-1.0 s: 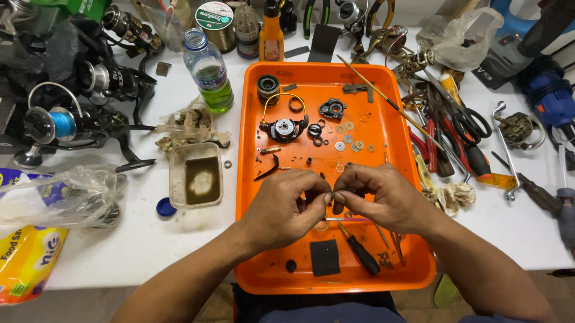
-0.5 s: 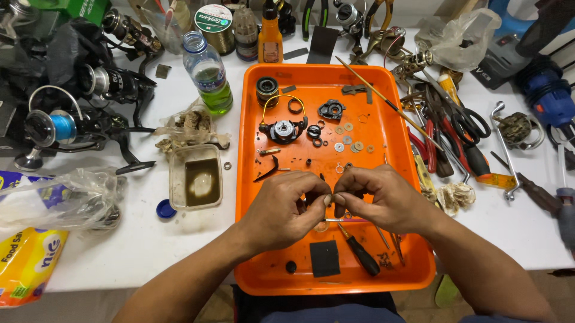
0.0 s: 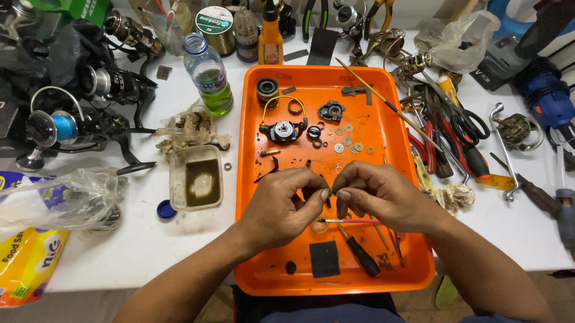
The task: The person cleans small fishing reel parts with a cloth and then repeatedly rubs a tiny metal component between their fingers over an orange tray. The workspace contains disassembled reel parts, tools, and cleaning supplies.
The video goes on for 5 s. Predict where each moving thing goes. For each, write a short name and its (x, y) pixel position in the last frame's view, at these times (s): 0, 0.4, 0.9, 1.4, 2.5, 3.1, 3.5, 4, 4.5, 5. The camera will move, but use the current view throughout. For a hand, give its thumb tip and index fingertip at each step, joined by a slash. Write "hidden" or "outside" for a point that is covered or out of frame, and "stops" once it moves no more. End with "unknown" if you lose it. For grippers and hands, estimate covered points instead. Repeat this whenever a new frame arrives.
right hand: (340, 193)/(333, 195) (336, 195)/(335, 195) (337, 200)/(338, 198) (339, 199)/(343, 200) (340, 200)/(339, 204) (340, 205)/(341, 208) (341, 203)/(342, 209) (342, 204)/(343, 208) (342, 206)/(342, 210) (342, 196)/(341, 197)

